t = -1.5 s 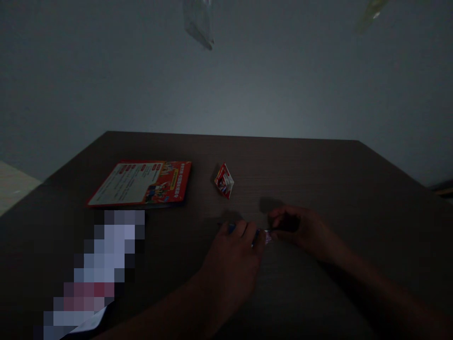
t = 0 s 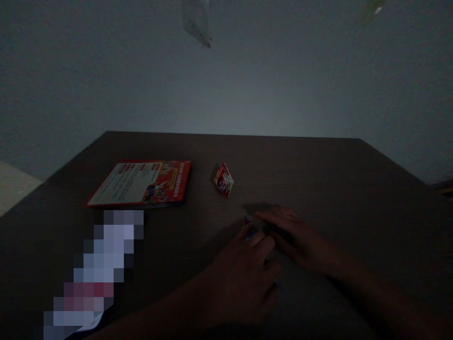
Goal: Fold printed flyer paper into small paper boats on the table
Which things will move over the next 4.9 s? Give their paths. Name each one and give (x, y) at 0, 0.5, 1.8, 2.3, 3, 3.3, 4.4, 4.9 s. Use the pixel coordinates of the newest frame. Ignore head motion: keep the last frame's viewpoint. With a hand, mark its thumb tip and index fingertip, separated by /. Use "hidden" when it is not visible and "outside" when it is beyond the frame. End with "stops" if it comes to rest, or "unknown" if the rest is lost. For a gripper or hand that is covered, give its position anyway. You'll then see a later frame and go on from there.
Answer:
blue and white folded flyer paper: (252, 234) (263, 246) (256, 225) stops
left hand: (281, 291)/(273, 274) (273, 279)/(269, 264) (255, 241)/(245, 234) (253, 239)/(250, 233) (253, 237)/(251, 234) (250, 242)/(253, 232) (248, 243)/(256, 233) (252, 243)/(256, 233)
right hand: (275, 234)/(256, 217) (276, 234)/(257, 218) (273, 237)/(264, 229) (271, 240)/(262, 232) (269, 239)/(261, 231) (271, 238)/(262, 230) stops

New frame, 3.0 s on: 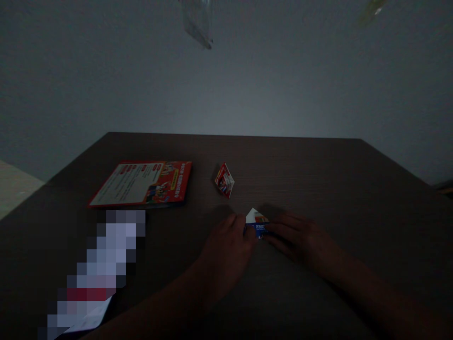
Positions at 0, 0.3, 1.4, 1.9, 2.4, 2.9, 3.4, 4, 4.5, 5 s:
left hand: (253, 237)/(251, 235) (250, 243)/(254, 233) (249, 243)/(257, 234) (252, 243)/(256, 233) (252, 242)/(256, 235) (252, 242)/(256, 233) (253, 240)/(256, 235) (252, 238)/(257, 229) (252, 239)/(261, 225) (252, 238)/(260, 224)
right hand: (269, 240)/(262, 232) (271, 238)/(262, 230) (272, 241)/(260, 228) (271, 240)/(260, 227) (273, 237)/(261, 227) (270, 239)/(259, 228) (266, 238)/(259, 224) (263, 232)/(260, 219) (264, 230)/(261, 217) (265, 229)/(261, 214)

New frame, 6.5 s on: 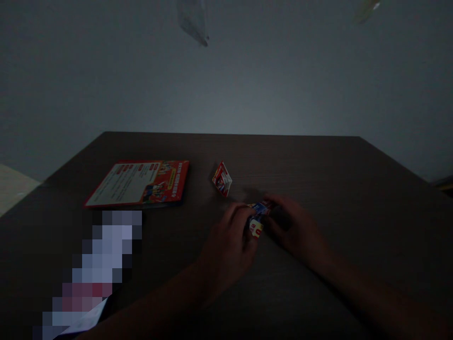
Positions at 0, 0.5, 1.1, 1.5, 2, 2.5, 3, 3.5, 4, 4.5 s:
blue and white folded flyer paper: (256, 217) (252, 223) (247, 224) (248, 224) (256, 222) (260, 223) (257, 226) (256, 226) (256, 227) (255, 231)
left hand: (249, 234)/(259, 212) (244, 234)/(257, 210) (242, 230)/(252, 209) (246, 232)/(253, 213) (249, 234)/(255, 212) (263, 231)/(255, 217) (264, 229)/(263, 224) (263, 226)/(262, 225) (268, 232)/(264, 225) (267, 233)/(266, 235)
right hand: (270, 218)/(264, 199) (269, 225)/(258, 208) (262, 245)/(252, 221) (261, 242)/(252, 223) (271, 233)/(260, 222) (275, 226)/(266, 217) (275, 231)/(269, 219) (275, 230)/(273, 230) (276, 228)/(274, 232) (272, 232)/(273, 236)

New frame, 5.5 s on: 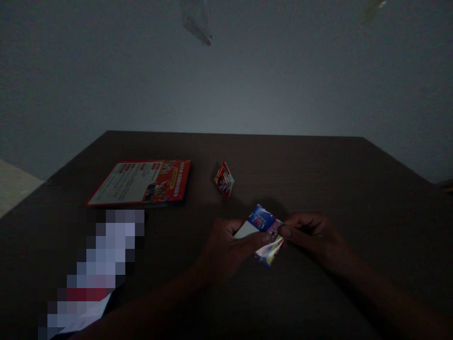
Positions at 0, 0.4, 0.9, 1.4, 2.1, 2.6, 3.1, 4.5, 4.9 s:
blue and white folded flyer paper: (261, 232) (268, 228) (268, 223) (266, 223) (265, 220) (265, 220) (266, 215) (259, 225) (254, 229)
left hand: (271, 237)/(266, 241) (260, 227)/(255, 245) (268, 231)/(263, 231) (269, 235)/(265, 253) (270, 239)/(273, 242) (275, 245)/(269, 263) (275, 253)/(273, 254) (272, 237)/(271, 228) (267, 231)/(263, 233)
right hand: (280, 230)/(282, 241) (286, 225)/(286, 233) (288, 221)/(287, 231) (286, 222)/(284, 232) (285, 219)/(283, 228) (285, 220)/(285, 233) (285, 215)/(286, 228) (278, 235)/(278, 239) (275, 242)/(272, 246)

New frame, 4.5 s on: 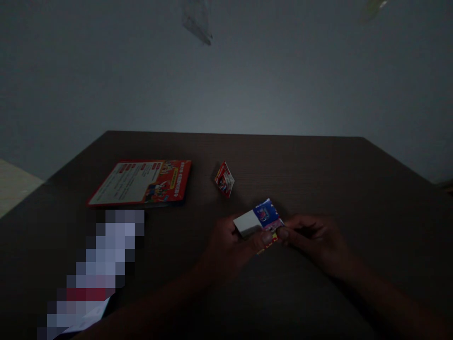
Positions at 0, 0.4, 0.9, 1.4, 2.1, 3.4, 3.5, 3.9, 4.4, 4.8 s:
blue and white folded flyer paper: (260, 224) (255, 228) (260, 237) (258, 231) (259, 235) (258, 234) (258, 233) (257, 234) (254, 231) (254, 230)
left hand: (273, 236)/(272, 228) (268, 230)/(264, 232) (273, 240)/(268, 243) (257, 231)/(249, 206) (258, 239)/(258, 229) (268, 261)/(258, 249) (268, 259)/(258, 249) (267, 261)/(256, 249) (245, 247)/(250, 242) (260, 253)/(254, 247)
right hand: (279, 234)/(279, 238) (276, 241)/(273, 245) (275, 233)/(270, 222) (272, 233)/(270, 224) (268, 244)/(262, 232) (278, 247)/(259, 234) (277, 248)/(261, 234) (277, 247)/(262, 236) (271, 246)/(262, 242) (272, 249)/(261, 242)

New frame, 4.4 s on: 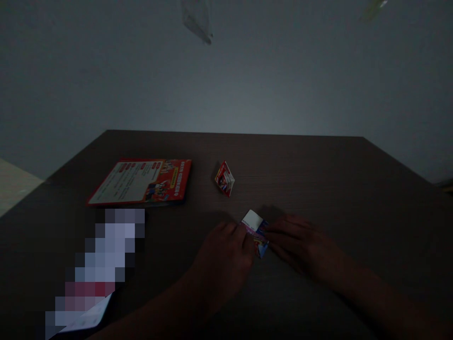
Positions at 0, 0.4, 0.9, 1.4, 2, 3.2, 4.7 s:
blue and white folded flyer paper: (254, 231) (255, 231) (257, 232) (254, 229) (259, 236) (238, 230) (229, 228)
left hand: (245, 247)/(250, 242) (261, 254)/(254, 247) (264, 258)/(257, 230) (260, 272)/(262, 247) (267, 283)/(265, 257) (270, 294)/(261, 253) (230, 248)/(232, 228)
right hand: (272, 246)/(262, 243) (272, 249)/(261, 242) (267, 249)/(264, 227) (268, 244)/(264, 224) (281, 225)/(275, 222) (255, 234)/(239, 214) (243, 254)/(233, 235)

